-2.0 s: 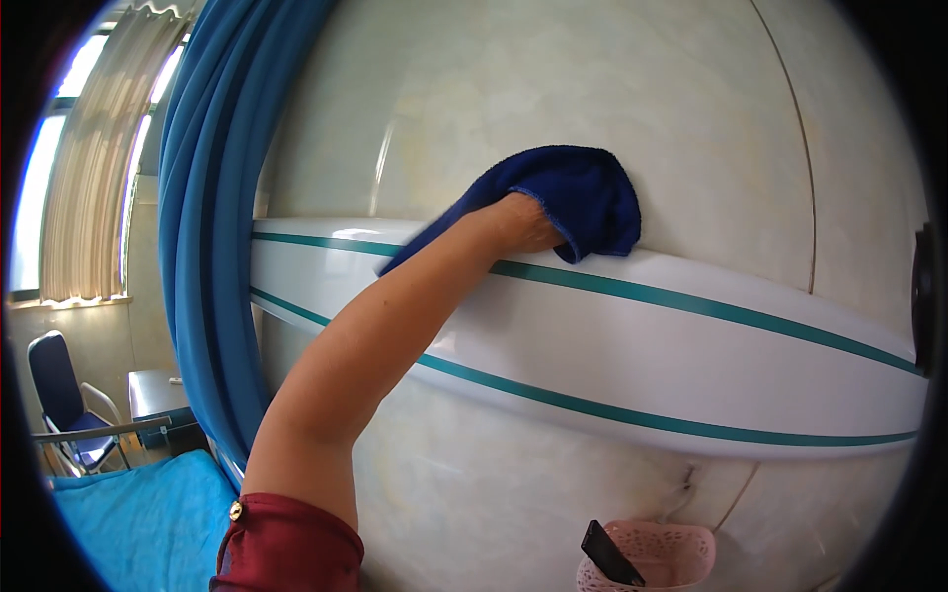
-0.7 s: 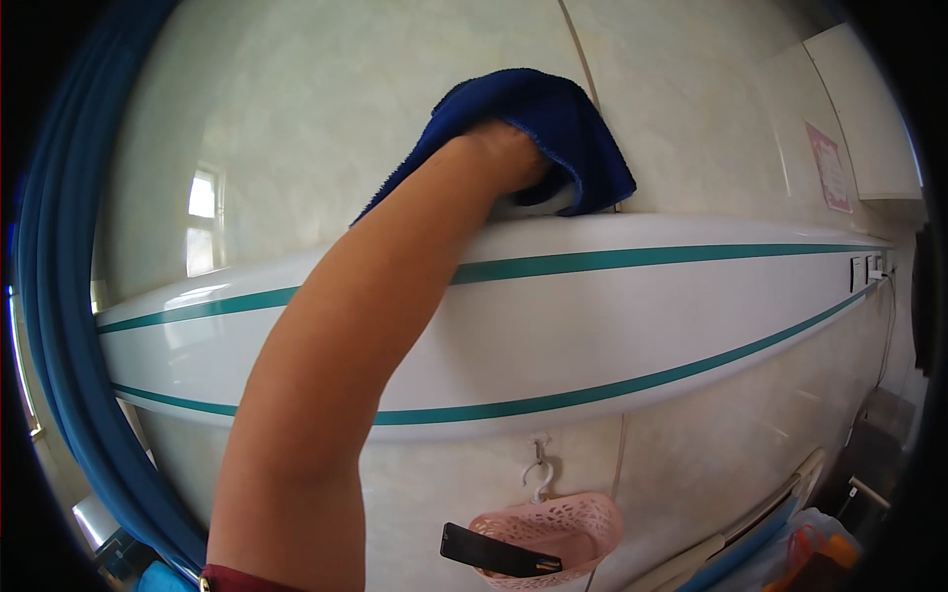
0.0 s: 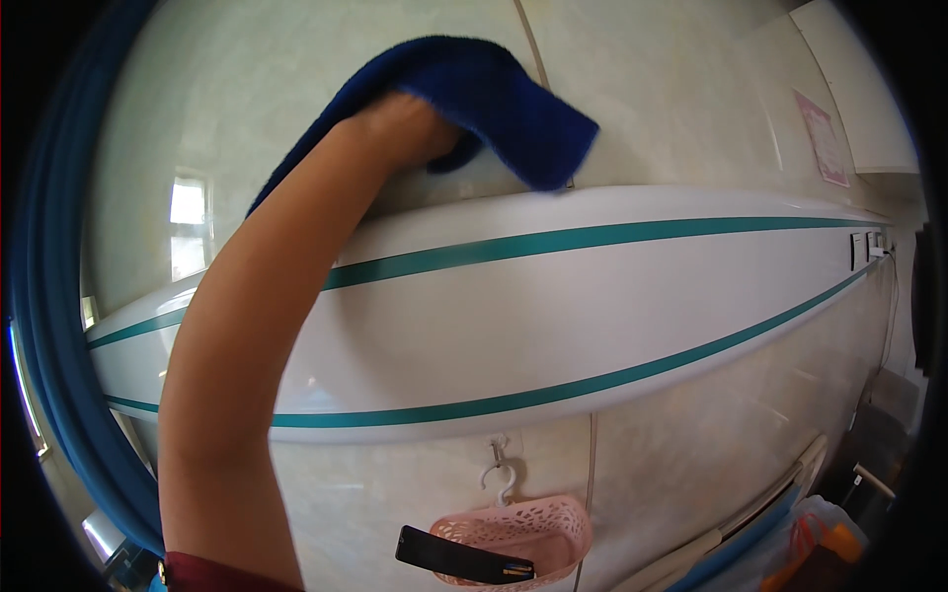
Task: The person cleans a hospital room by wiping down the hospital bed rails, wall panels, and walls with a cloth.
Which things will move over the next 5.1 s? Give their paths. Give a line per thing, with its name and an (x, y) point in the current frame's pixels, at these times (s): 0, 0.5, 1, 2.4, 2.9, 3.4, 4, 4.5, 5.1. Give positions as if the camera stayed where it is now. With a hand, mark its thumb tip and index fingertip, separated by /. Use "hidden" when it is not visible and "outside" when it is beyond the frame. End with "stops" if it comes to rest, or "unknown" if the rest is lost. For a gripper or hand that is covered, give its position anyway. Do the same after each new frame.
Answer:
dark blue cleaning cloth: (467, 89) (484, 96) (487, 121) (412, 52) (545, 76) (648, 132) (719, 230) (689, 362) (740, 278)
left hand: (460, 128)/(473, 106) (567, 146)/(549, 122) (543, 157)/(528, 129) (490, 58)/(460, 37) (610, 111)/(599, 89) (687, 170)/(680, 157) (747, 285)/(754, 247) (706, 370)/(719, 347) (765, 321)/(761, 304)

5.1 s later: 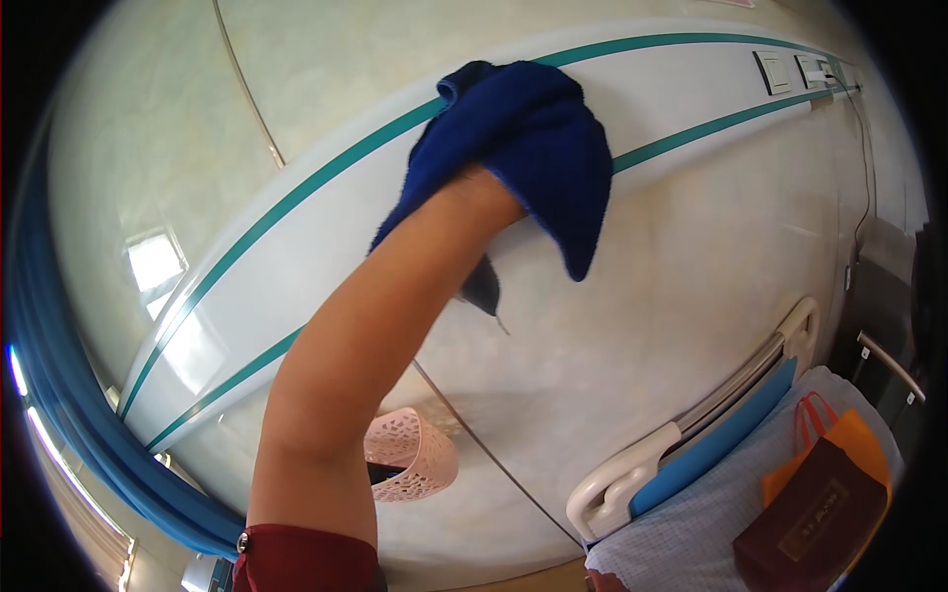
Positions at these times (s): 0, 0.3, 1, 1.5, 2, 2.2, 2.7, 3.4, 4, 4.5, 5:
dark blue cleaning cloth: (515, 145) (562, 239) (556, 317) outside outside outside (549, 538) (545, 462) (576, 483) (581, 502) (593, 485)
left hand: (579, 183)/(569, 163) (607, 244)/(605, 228) (585, 332)/(577, 330) outside outside outside outside outside outside stops
right hand: outside/(591, 578) outside/(592, 575) outside/(600, 573) outside outside outside (542, 518)/(552, 528) (514, 467)/(524, 460) (571, 477)/(568, 471) (585, 496)/(586, 486) (592, 496)/(596, 487)

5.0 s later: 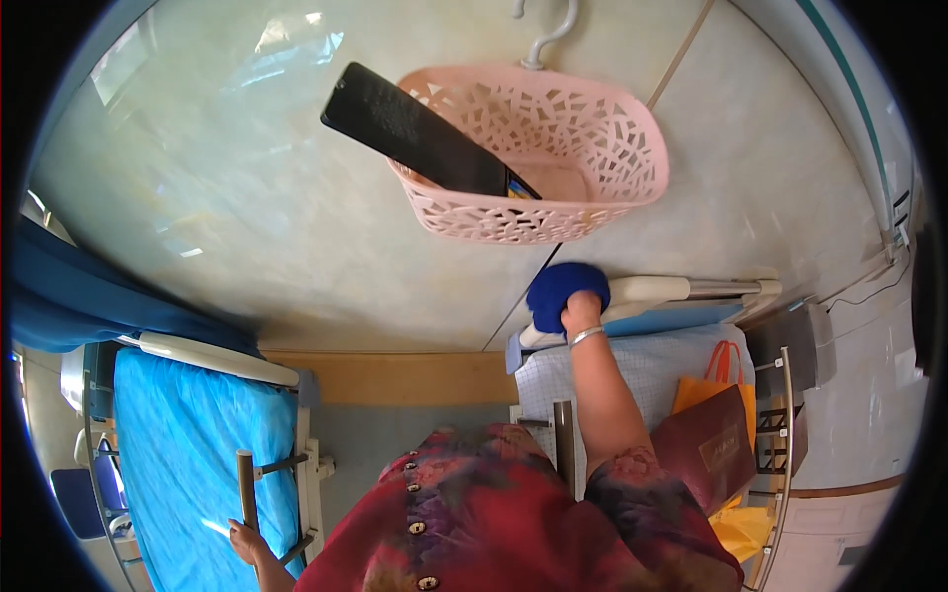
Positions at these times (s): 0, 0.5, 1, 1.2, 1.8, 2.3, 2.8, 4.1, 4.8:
dark blue cleaning cloth: (566, 290) (571, 266) (545, 269) (516, 290) (301, 331) (256, 467) (270, 210) (133, 203) (241, 456)
left hand: (228, 517)/(240, 527) (228, 513)/(241, 523) (236, 519)/(248, 528) (238, 524)/(251, 532) (245, 517)/(259, 526) (252, 511)/(265, 520) (261, 513)/(266, 520) (270, 517)/(272, 524) (277, 562)/(272, 561)
right hand: (563, 302)/(566, 294) (577, 264)/(574, 253) (563, 237)/(554, 223) (496, 272)/(489, 277) (290, 309)/(281, 322) (241, 432)/(238, 437) (244, 250)/(244, 206) (125, 223)/(120, 213) (250, 474)/(235, 464)

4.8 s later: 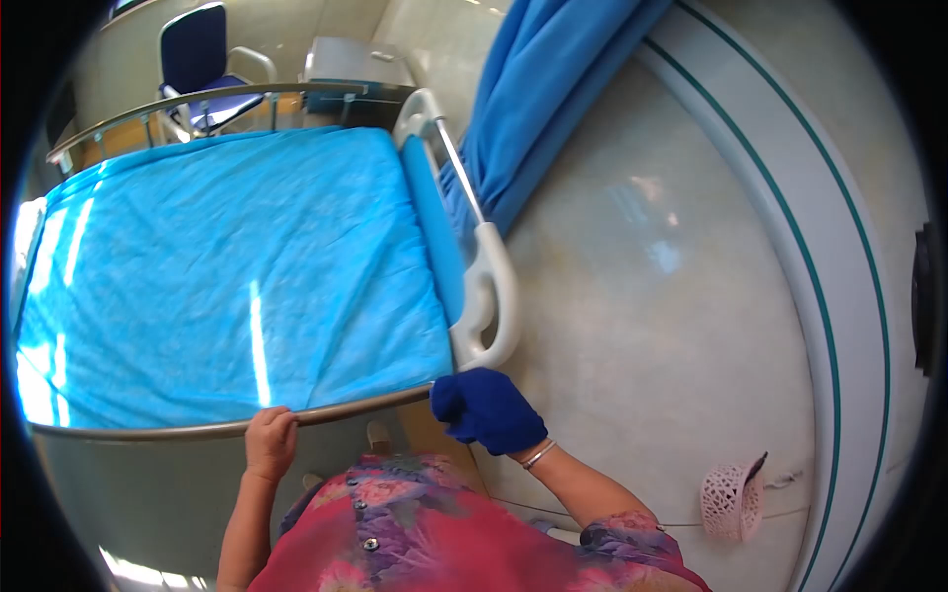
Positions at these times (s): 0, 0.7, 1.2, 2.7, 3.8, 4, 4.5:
dark blue cleaning cloth: (487, 410) (694, 222) (632, 201) (449, 342) (394, 397) (381, 409) (304, 411)
left hand: (292, 421)/(292, 415) (275, 392)/(266, 392) (275, 393)/(267, 391) (277, 386)/(271, 385) (356, 429)/(355, 426) (356, 440)/(354, 437) (296, 562)/(285, 555)
right hand: (466, 421)/(465, 398) (673, 202)/(684, 179) (621, 179)/(628, 159) (440, 369)/(442, 357) (457, 436)/(441, 426) (460, 435)/(446, 417) (328, 426)/(298, 385)

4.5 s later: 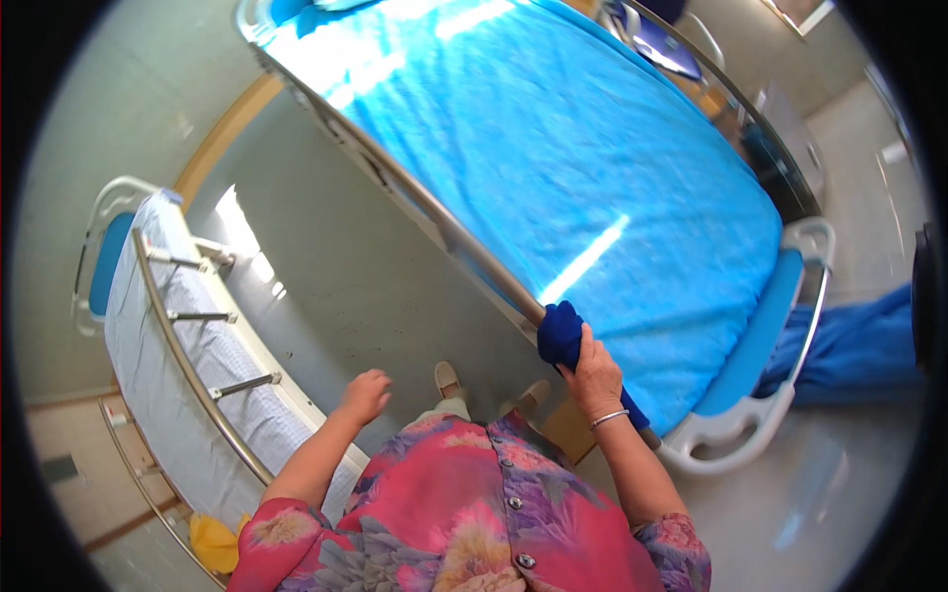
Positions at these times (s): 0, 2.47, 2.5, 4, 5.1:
dark blue cleaning cloth: (566, 340) (299, 43) (299, 43) (153, 250) (246, 410)
left hand: (389, 396)/(390, 384) (204, 356)/(198, 365) (205, 356)/(199, 366) (198, 320)/(193, 333) (254, 399)/(241, 413)
right hand: (564, 368)/(588, 322) (295, 43)/(301, 27) (297, 42)/(302, 28) (168, 260)/(156, 261) (210, 219)/(216, 220)

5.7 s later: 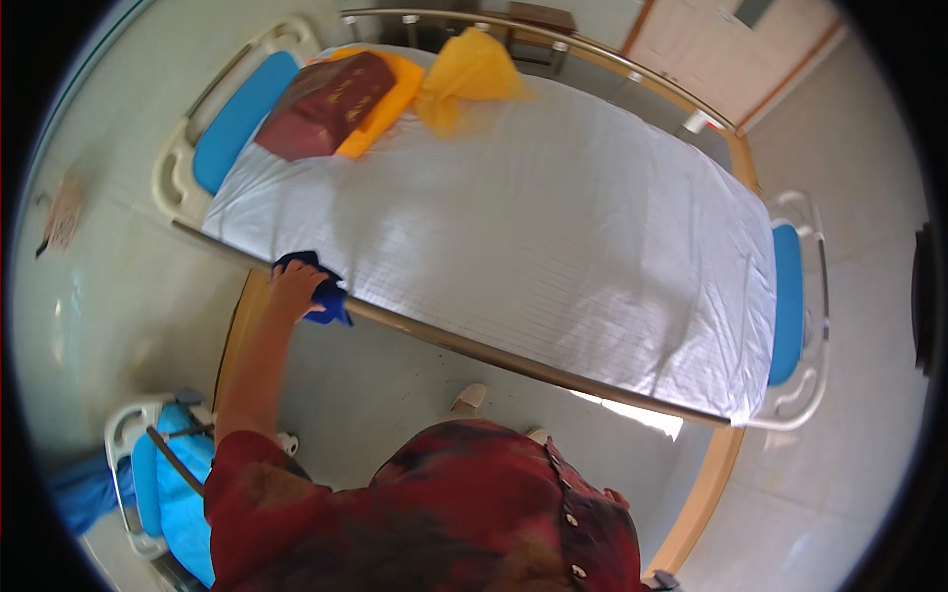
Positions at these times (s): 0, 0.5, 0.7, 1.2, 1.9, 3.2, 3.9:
dark blue cleaning cloth: (314, 289) (504, 355) (594, 385) (686, 404) (684, 402) (808, 350) (800, 482)
left hand: (322, 310)/(327, 278) (507, 373)/(517, 339) (598, 397)/(608, 365) (688, 412)/(695, 390) (694, 391)/(680, 387) (803, 364)/(806, 352) (809, 470)/(803, 467)
right hand: (609, 492)/(605, 489) (616, 508)/(612, 503) (617, 533)/(614, 530) (592, 560)/(589, 556) (682, 539)/(679, 535) (723, 518)/(719, 517) (802, 472)/(808, 465)

